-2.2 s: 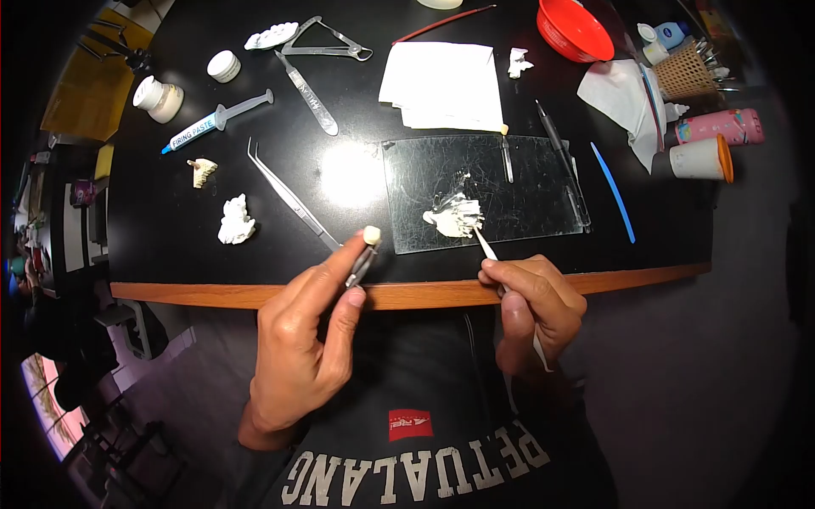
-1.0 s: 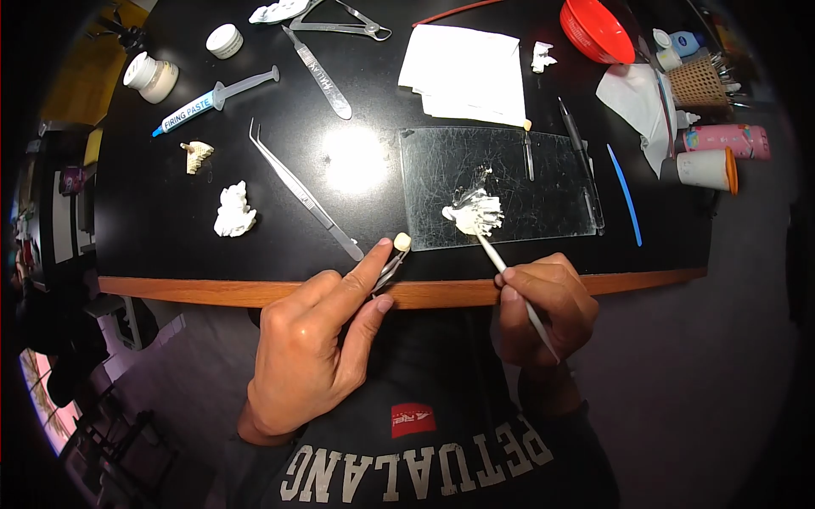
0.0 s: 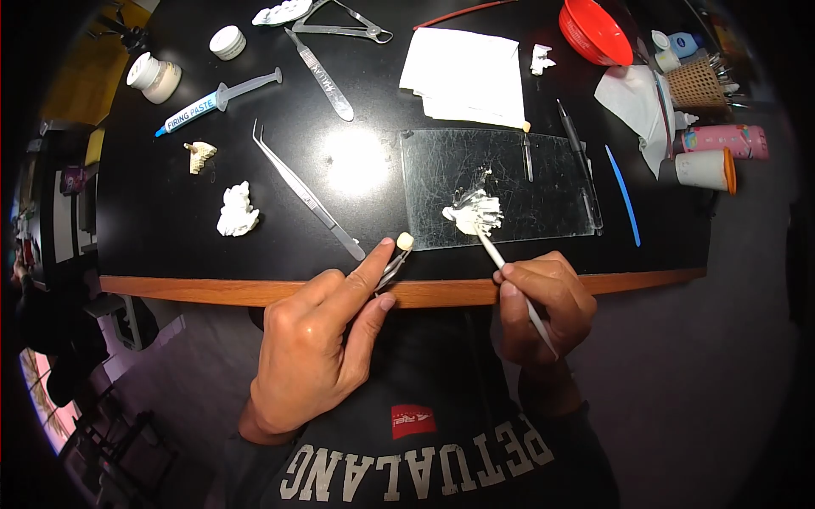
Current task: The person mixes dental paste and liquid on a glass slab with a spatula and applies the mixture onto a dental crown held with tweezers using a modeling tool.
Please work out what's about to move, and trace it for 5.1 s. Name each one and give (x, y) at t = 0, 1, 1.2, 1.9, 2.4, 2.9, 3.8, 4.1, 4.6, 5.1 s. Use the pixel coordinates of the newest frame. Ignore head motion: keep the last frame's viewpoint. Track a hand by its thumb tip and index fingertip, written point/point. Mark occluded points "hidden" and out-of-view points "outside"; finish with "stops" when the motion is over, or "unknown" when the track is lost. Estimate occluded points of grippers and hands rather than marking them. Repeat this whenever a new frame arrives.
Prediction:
white modeling tool: (514, 285) (513, 286) (514, 289) (515, 289) (514, 291) (512, 295) (461, 316) (462, 315) (485, 306) (509, 290)
small white dental crown: (405, 241) (410, 241) (415, 247) (416, 259) stops
right hand: (508, 282)/(506, 273) (513, 283)/(504, 274) (507, 285)/(502, 275) (510, 286)/(504, 274) (507, 287)/(505, 274) (506, 288)/(503, 275) (459, 318)/(456, 309) (457, 319)/(453, 309) (485, 310)/(484, 297) (503, 287)/(500, 275)

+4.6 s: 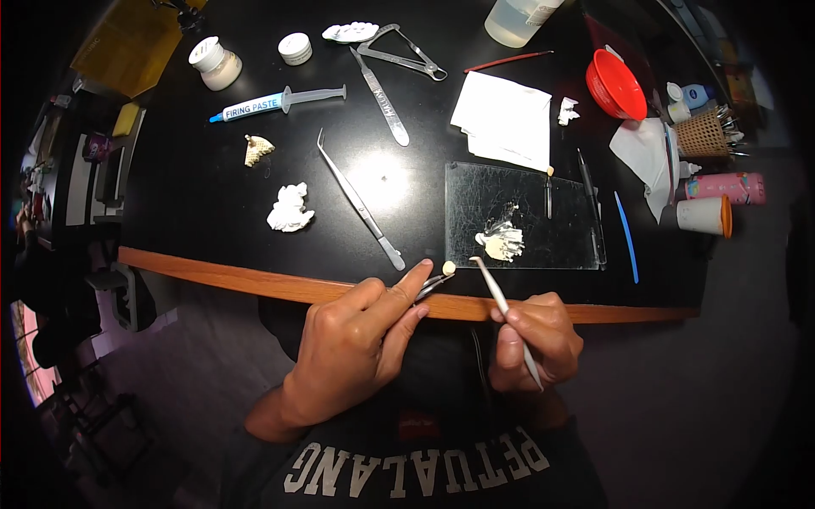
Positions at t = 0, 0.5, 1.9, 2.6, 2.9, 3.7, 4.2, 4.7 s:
white modeling tool: (507, 318) (525, 308) (489, 321) (484, 321) stops
metal tweezers: (427, 290) (423, 295) (415, 298) (414, 298) (414, 298) (406, 301) stops
left hand: (416, 310)/(427, 264) (418, 309)/(420, 290) (414, 310)/(416, 286) (416, 309)/(417, 284) (417, 309)/(417, 284) (416, 307)/(416, 293) stops
right hand: (506, 322)/(508, 310) (519, 306)/(519, 294) (480, 321)/(480, 316) stops

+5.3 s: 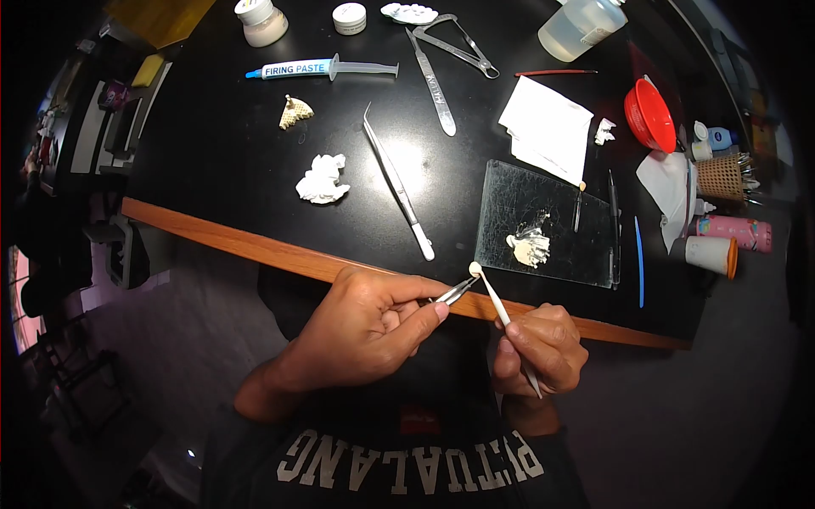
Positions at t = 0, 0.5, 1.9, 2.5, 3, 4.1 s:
white modeling tool: (511, 331) (512, 333) (546, 338) (565, 333) (559, 317) (477, 340)
metal tweezers: (448, 296) (448, 296) (435, 293) (428, 266) (414, 306) (389, 299)
small white dental crown: (475, 268) (475, 268) (485, 280) (441, 234) (437, 287) (402, 284)
left hand: (440, 309)/(452, 299) (440, 308)/(450, 298) (443, 298)/(454, 283) (425, 285)/(437, 271) (415, 316)/(426, 295) (384, 306)/(401, 279)
right hand: (499, 332)/(505, 327) (498, 336)/(505, 329) (541, 348)/(549, 335) (562, 339)/(570, 326) (551, 309)/(555, 298) (476, 344)/(477, 336)

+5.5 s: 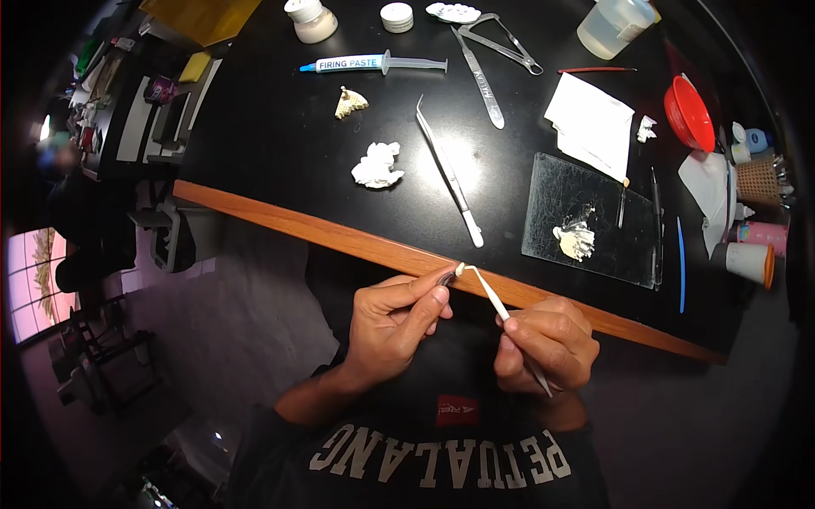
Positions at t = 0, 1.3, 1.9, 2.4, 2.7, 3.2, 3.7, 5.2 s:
white modeling tool: (509, 326) (511, 318) (494, 328) (494, 319) (514, 319) (504, 322) (506, 322) (495, 322)
metal tweezers: (446, 280) (444, 279) (434, 281) (433, 286) (432, 296) (428, 295) (428, 294) (431, 288)
small white dental crown: (460, 268) (456, 264) (440, 266) (436, 264) (438, 282) (436, 281) (436, 280) (441, 270)
left hand: (442, 294)/(454, 264) (438, 290)/(454, 266) (427, 282)/(448, 272) (425, 286)/(447, 295) (423, 292)/(427, 314) (418, 293)/(417, 321) (419, 293)/(417, 322) (423, 284)/(426, 317)
right hand: (500, 331)/(504, 322) (501, 320)/(509, 310) (486, 330)/(490, 323) (486, 323)/(490, 316) (505, 320)/(507, 313) (498, 323)/(496, 315) (497, 327)/(498, 320) (485, 332)/(487, 321)

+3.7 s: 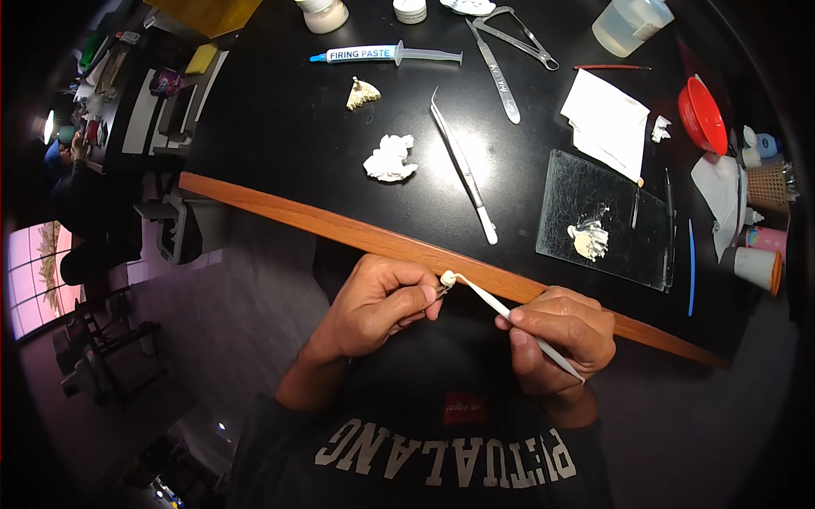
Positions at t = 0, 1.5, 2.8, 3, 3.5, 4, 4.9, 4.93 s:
white modeling tool: (520, 322) (509, 322) (592, 326) (577, 330) stops
metal tweezers: (441, 291) (443, 285) (513, 287) stops
small white dental crown: (448, 277) (454, 267) (534, 269) stops
left hand: (431, 290)/(428, 320) (435, 281)/(438, 314) (506, 303)/(522, 280) stops
right hand: (510, 327)/(512, 320) (498, 332)/(501, 321) (586, 326)/(593, 319) (571, 326)/(575, 323) (568, 327)/(572, 326) (564, 330)/(568, 325) stops

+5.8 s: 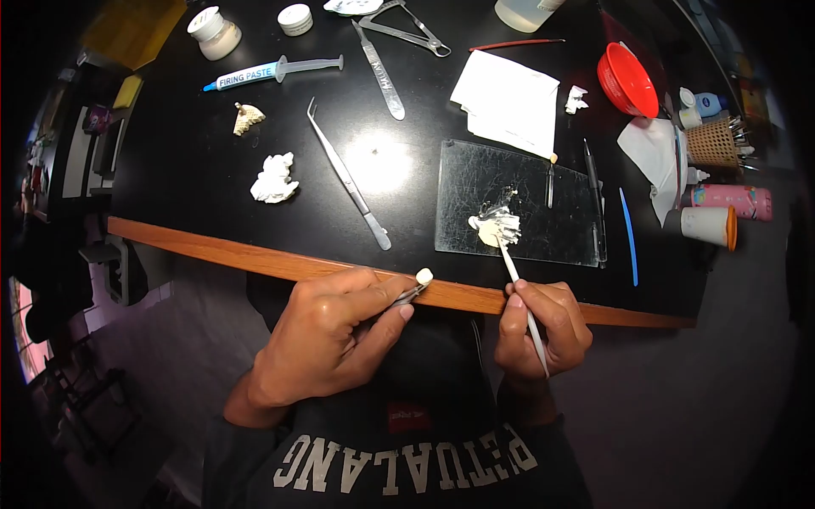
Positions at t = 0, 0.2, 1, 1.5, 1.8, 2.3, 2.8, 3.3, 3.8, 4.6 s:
white modeling tool: (525, 303) (514, 314) (481, 328) (482, 327) (481, 327) (483, 326) (476, 330) (482, 326) (478, 329) (487, 332)
right hand: (516, 298)/(518, 282) (508, 318)/(510, 308) (473, 328)/(475, 326) (472, 330)/(474, 327) (474, 330)/(474, 328) (478, 331)/(477, 328) (467, 332)/(469, 330) (473, 331)/(474, 328) (469, 331)/(470, 330) (482, 332)/(482, 332)

